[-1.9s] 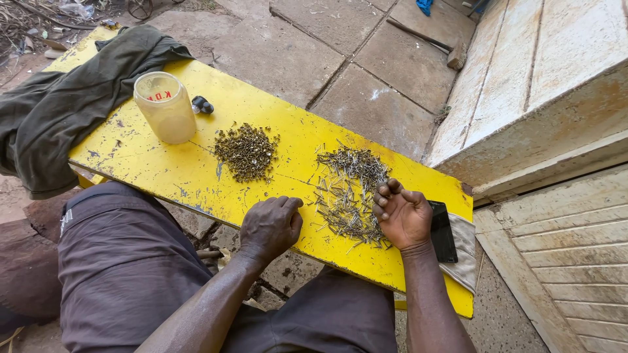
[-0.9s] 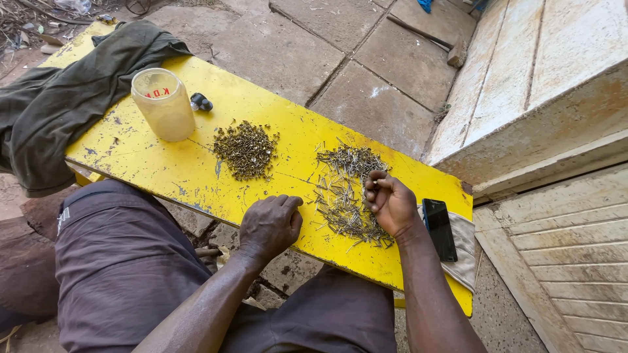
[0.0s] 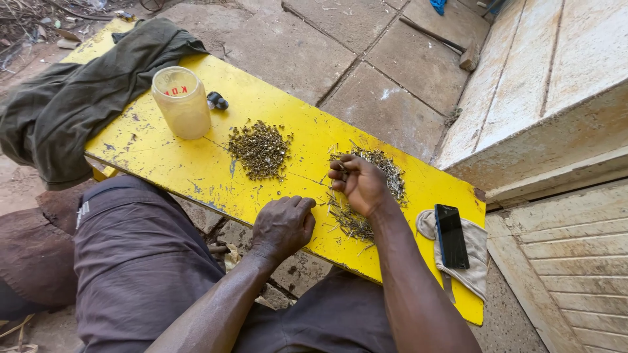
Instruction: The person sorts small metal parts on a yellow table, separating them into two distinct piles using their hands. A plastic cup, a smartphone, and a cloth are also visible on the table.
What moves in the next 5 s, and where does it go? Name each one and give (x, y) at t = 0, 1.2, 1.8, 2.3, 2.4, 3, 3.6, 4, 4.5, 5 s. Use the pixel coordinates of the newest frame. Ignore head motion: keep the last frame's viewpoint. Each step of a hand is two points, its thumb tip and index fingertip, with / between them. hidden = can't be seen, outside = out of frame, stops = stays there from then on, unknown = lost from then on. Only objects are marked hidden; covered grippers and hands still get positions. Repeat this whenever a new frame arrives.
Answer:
right hand: (346, 164)/(342, 158) (396, 226)/(393, 215) (389, 192)/(389, 184) (389, 191)/(387, 189) (393, 192)/(390, 190) (405, 198)/(404, 192) (406, 200)/(399, 190) (404, 201)/(396, 192) (404, 201)/(395, 191) (407, 210)/(394, 187)

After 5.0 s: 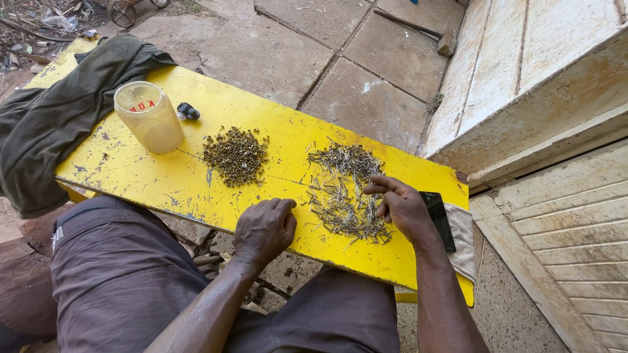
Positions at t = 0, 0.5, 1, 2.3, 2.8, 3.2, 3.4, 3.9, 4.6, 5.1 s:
right hand: (387, 200)/(372, 178) (386, 193)/(376, 174) (372, 184)/(370, 179) (382, 184)/(379, 181) (378, 181)/(373, 182) (376, 183)/(373, 186) (365, 181)/(363, 183) (266, 137)/(253, 132) (290, 176)/(282, 169) (405, 201)/(404, 191)

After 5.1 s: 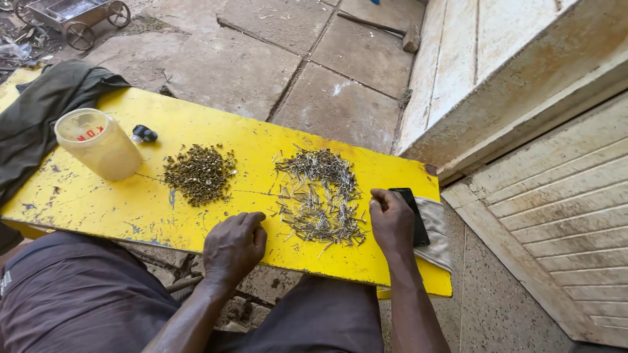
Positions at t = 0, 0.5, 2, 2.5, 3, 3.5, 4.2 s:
left hand: (256, 225)/(262, 219) (257, 224)/(263, 218) (259, 218)/(264, 216) (340, 190)/(337, 172) (353, 219)/(335, 188) (343, 242)/(324, 203) (311, 211)/(316, 206)
right hand: (374, 200)/(373, 190) (359, 196)/(358, 192) (372, 201)/(365, 193) stops

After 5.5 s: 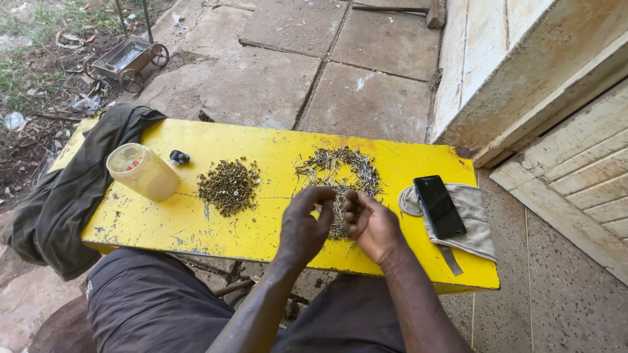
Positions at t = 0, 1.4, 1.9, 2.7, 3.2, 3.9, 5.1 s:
left hand: (328, 201)/(336, 193) (290, 216)/(296, 209) stops
right hand: (361, 192)/(347, 192) (363, 187)/(357, 182) (352, 195)/(346, 191) (345, 200)/(340, 196) (350, 206)/(342, 200) (350, 196)/(344, 191) (342, 195)/(337, 191)

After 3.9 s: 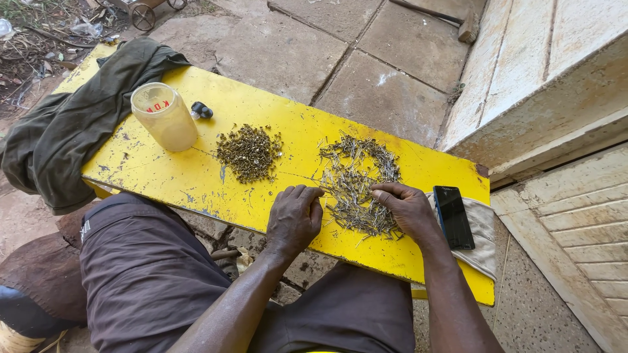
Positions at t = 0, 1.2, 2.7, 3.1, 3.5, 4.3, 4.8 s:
left hand: (315, 199)/(321, 196) (315, 200)/(322, 196) (316, 199)/(322, 197) (166, 130)/(140, 109) (312, 200)/(308, 220) (323, 210)/(312, 221) (323, 210)/(313, 221)
right hand: (376, 191)/(371, 185) (368, 188)/(362, 184) (357, 190)/(351, 186) (358, 191)/(353, 187) (359, 193)/(354, 190) (397, 186)/(392, 178) (364, 197)/(360, 192)

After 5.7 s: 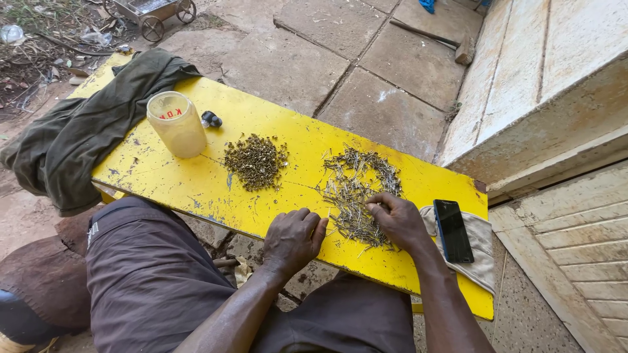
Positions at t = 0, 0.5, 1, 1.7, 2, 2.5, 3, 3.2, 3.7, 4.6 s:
right hand: (372, 207)/(366, 205) (365, 208)/(363, 208) (372, 213)/(367, 208) (376, 206)/(372, 199) (394, 201)/(386, 188) (365, 199)/(362, 197) (385, 192)/(382, 185) (363, 191)/(359, 189) (353, 196)/(349, 193) (338, 195)/(334, 193)

